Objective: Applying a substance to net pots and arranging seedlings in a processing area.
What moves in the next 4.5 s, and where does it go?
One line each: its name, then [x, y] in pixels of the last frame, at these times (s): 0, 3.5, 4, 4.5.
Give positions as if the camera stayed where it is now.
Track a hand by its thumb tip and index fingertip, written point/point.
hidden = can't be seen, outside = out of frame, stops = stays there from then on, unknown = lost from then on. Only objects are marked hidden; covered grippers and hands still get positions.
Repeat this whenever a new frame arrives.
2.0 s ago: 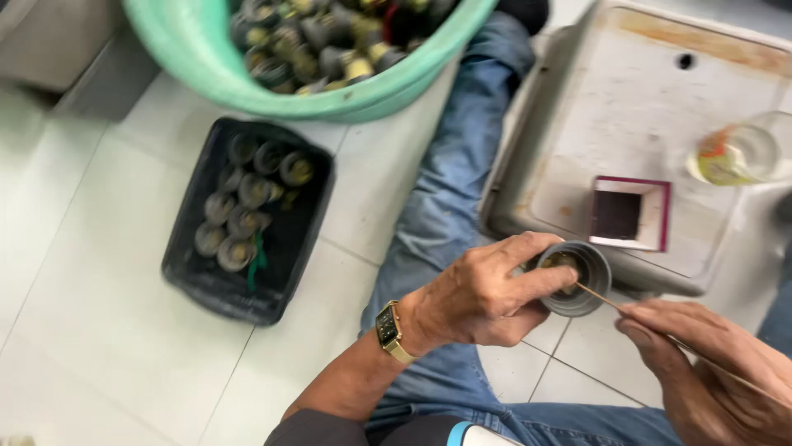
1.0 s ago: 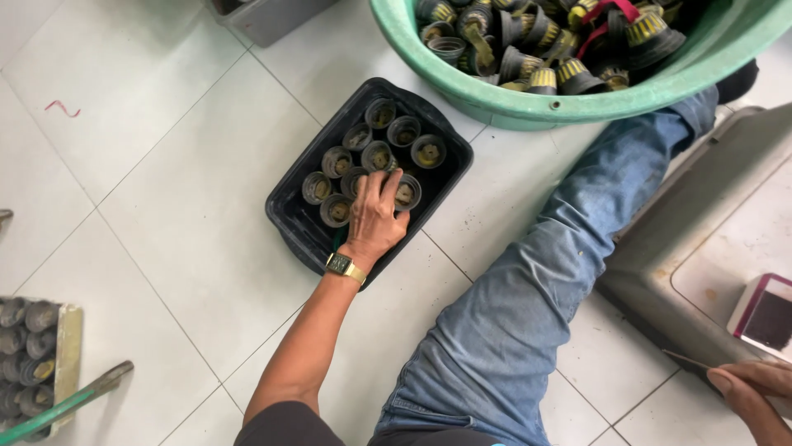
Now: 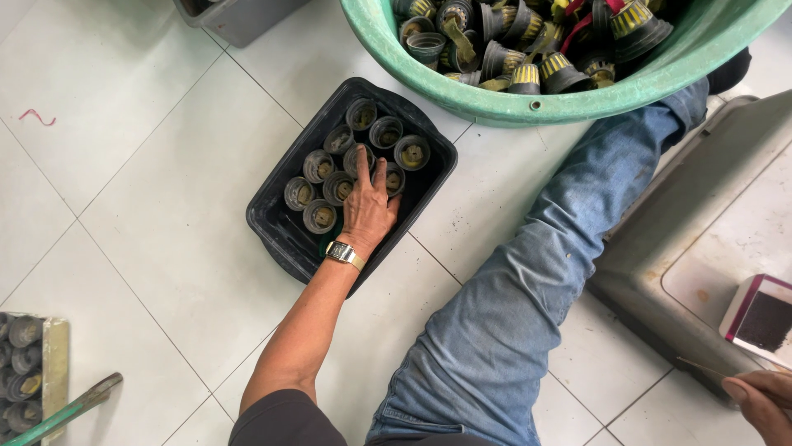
grey net pot with growing plug: [390, 180] hidden [382, 195] [382, 195]
thin wooden stick: [718, 374] hidden outside outside
left hand: [396, 199]/[382, 158] [341, 394]/[331, 377] unknown
right hand: [723, 382]/[727, 384] outside outside outside

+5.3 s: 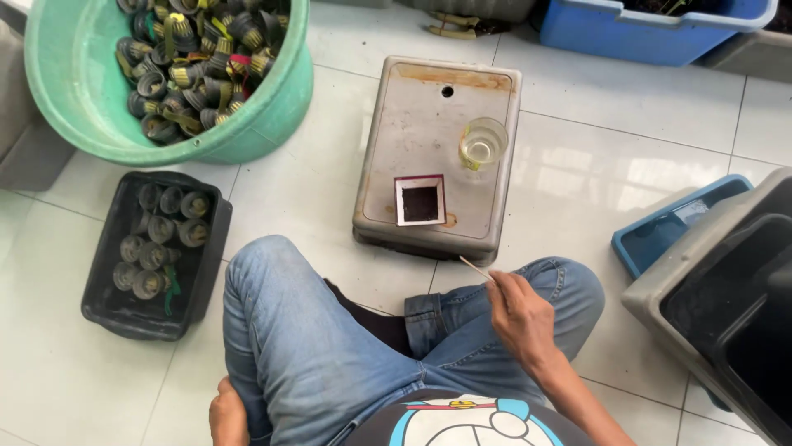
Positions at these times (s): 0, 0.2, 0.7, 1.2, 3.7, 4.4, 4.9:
grey net pot with red wick: hidden hidden hidden hidden hidden [383, 281] [431, 305]
thin wooden stick: [485, 274] [516, 271] [529, 136] [484, 138] hidden [485, 328] [498, 378]
small magenta box of seeds: [420, 201] [420, 201] [429, 192] [423, 169] [426, 187] stops
clear drinking glass with printed label: [481, 145] [481, 145] [481, 145] [478, 154] [483, 178] stops
left hand: [223, 378]/[237, 392] [247, 305]/[234, 294] [419, 226]/[417, 165] [403, 199]/[414, 144] [301, 117]/[306, 107] [380, 305]/[371, 243] [418, 325]/[425, 269]
right hand: [490, 285]/[493, 272] [526, 280]/[530, 274] [515, 140]/[540, 130] [461, 175]/[493, 125] unknown

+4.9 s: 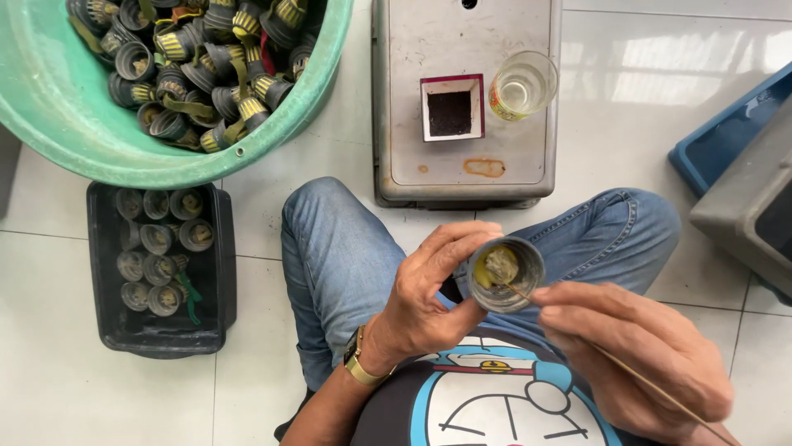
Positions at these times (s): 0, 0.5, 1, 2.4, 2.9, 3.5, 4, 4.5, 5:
grey net pot with red wick: [505, 274] [525, 282] [535, 247] [561, 286] [562, 292] [527, 265] [544, 263] [548, 270] [549, 268]
thin wooden stick: [619, 362] [640, 369] [678, 255] [697, 275] [698, 319] [608, 320] [663, 337] [620, 335] [614, 344]
left hand: [488, 295]/[496, 235] [501, 306]/[518, 246] [519, 293]/[510, 231] [529, 307]/[534, 262] [534, 310]/[542, 268] [513, 284]/[526, 232] [542, 278]/[546, 227] [552, 285]/[551, 231] [548, 277]/[551, 230]
right hand: [550, 324]/[556, 298] [560, 332]/[569, 305] [600, 269]/[589, 260] [624, 283]/[611, 275] [601, 298]/[603, 284] [559, 300]/[566, 280] [589, 297]/[611, 277] [567, 296]/[584, 281] [567, 300]/[573, 287]

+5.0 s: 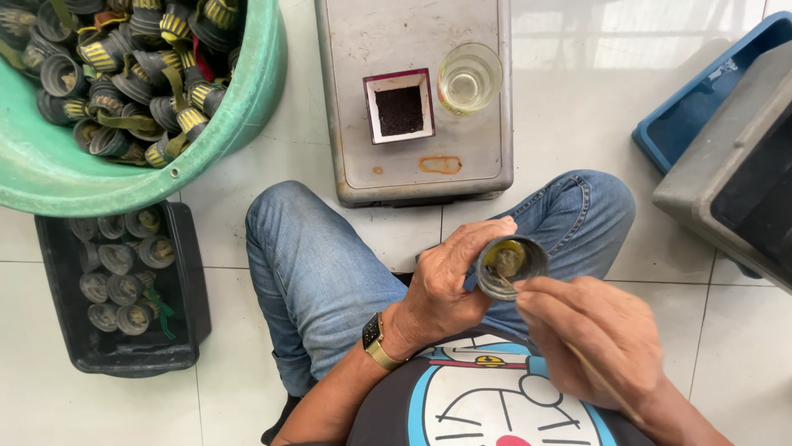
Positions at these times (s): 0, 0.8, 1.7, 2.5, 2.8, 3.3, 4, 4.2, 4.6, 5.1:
thin wooden stick: [572, 347] [605, 352] [601, 323] [603, 335] [600, 343] [629, 311] hidden hidden hidden hidden
left hand: [511, 274]/[508, 227] [508, 276]/[505, 218] [509, 286]/[514, 232] [506, 286]/[524, 250] [508, 286]/[523, 251] [502, 288]/[520, 259] [454, 277]/[459, 251] [429, 256]/[434, 244] [448, 269]/[460, 257] [443, 268]/[454, 248]
right hand: [527, 300]/[529, 289] [547, 302]/[561, 292] [545, 289]/[553, 275] [542, 290]/[549, 278] [542, 288]/[551, 276] [553, 281]/[566, 268] [539, 302]/[545, 295] [525, 304]/[533, 298] [521, 309]/[527, 303] [525, 315]/[527, 306]

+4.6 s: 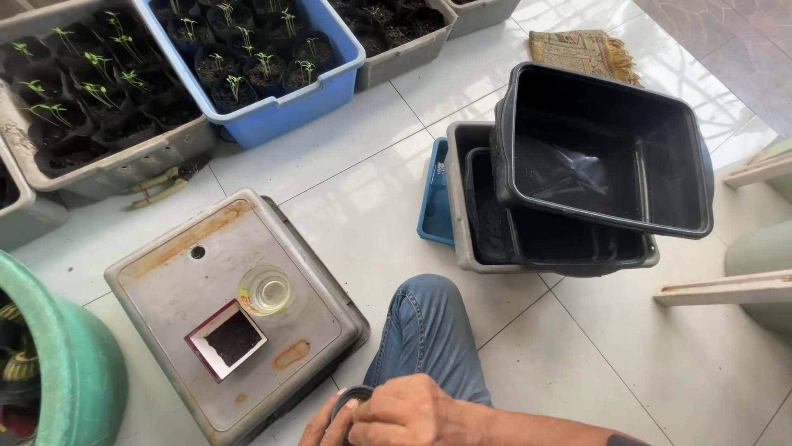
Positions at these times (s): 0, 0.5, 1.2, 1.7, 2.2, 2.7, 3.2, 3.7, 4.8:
grey net pot with red wick: hidden hidden [248, 431] [229, 407] [228, 410] [236, 405] [253, 393] [251, 389] [237, 394]
thin wooden stick: hidden hidden hidden [277, 273] [284, 267] [302, 334] [258, 335] [259, 330] [294, 297]
left hand: [349, 421]/[351, 403] [347, 422]/[343, 398] [281, 437]/[216, 415] [256, 411]/[197, 398] [255, 413]/[198, 399] [256, 409]/[208, 397] [263, 406]/[226, 379] [266, 397]/[226, 376] [256, 401]/[220, 381]
right hand: [362, 432]/[362, 424] [364, 435]/[360, 427] [334, 369]/[326, 361] [266, 284]/[265, 278] [275, 276]/[274, 271] [282, 326]/[276, 318] [251, 339]/[241, 330] [252, 334]/[242, 325] [302, 291]/[294, 292]

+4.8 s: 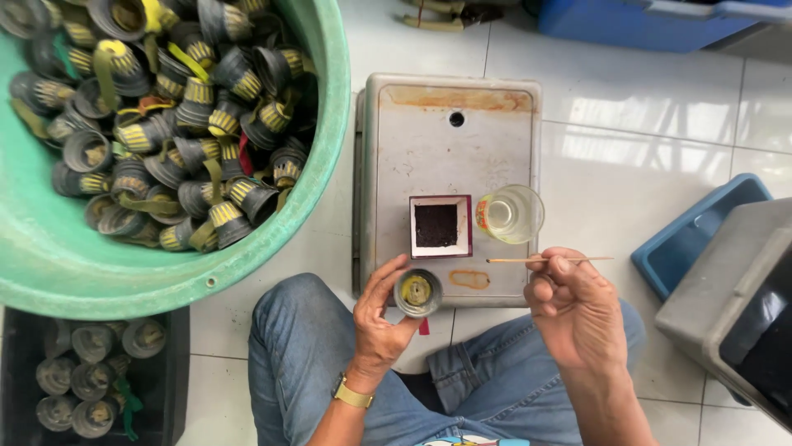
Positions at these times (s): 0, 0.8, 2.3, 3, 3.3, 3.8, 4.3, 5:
grey net pot with red wick: [417, 292] outside [467, 402] [307, 387] [98, 408] [141, 365] [147, 371] [153, 349]
thin wooden stick: [549, 260] outside [567, 440] [402, 421] [444, 365] hidden hidden hidden
left hand: [426, 309]/[412, 271] outside [452, 399]/[463, 397] [314, 398]/[291, 386] [137, 399]/[69, 407] [163, 372]/[113, 360] [166, 369]/[126, 363] [141, 353]/[154, 349]
right hand: [566, 262]/[554, 256] outside [526, 423]/[532, 413] [381, 420]/[383, 413] [427, 360]/[435, 358] [473, 320]/[476, 314] [478, 316]/[478, 308] [475, 314]/[478, 311]

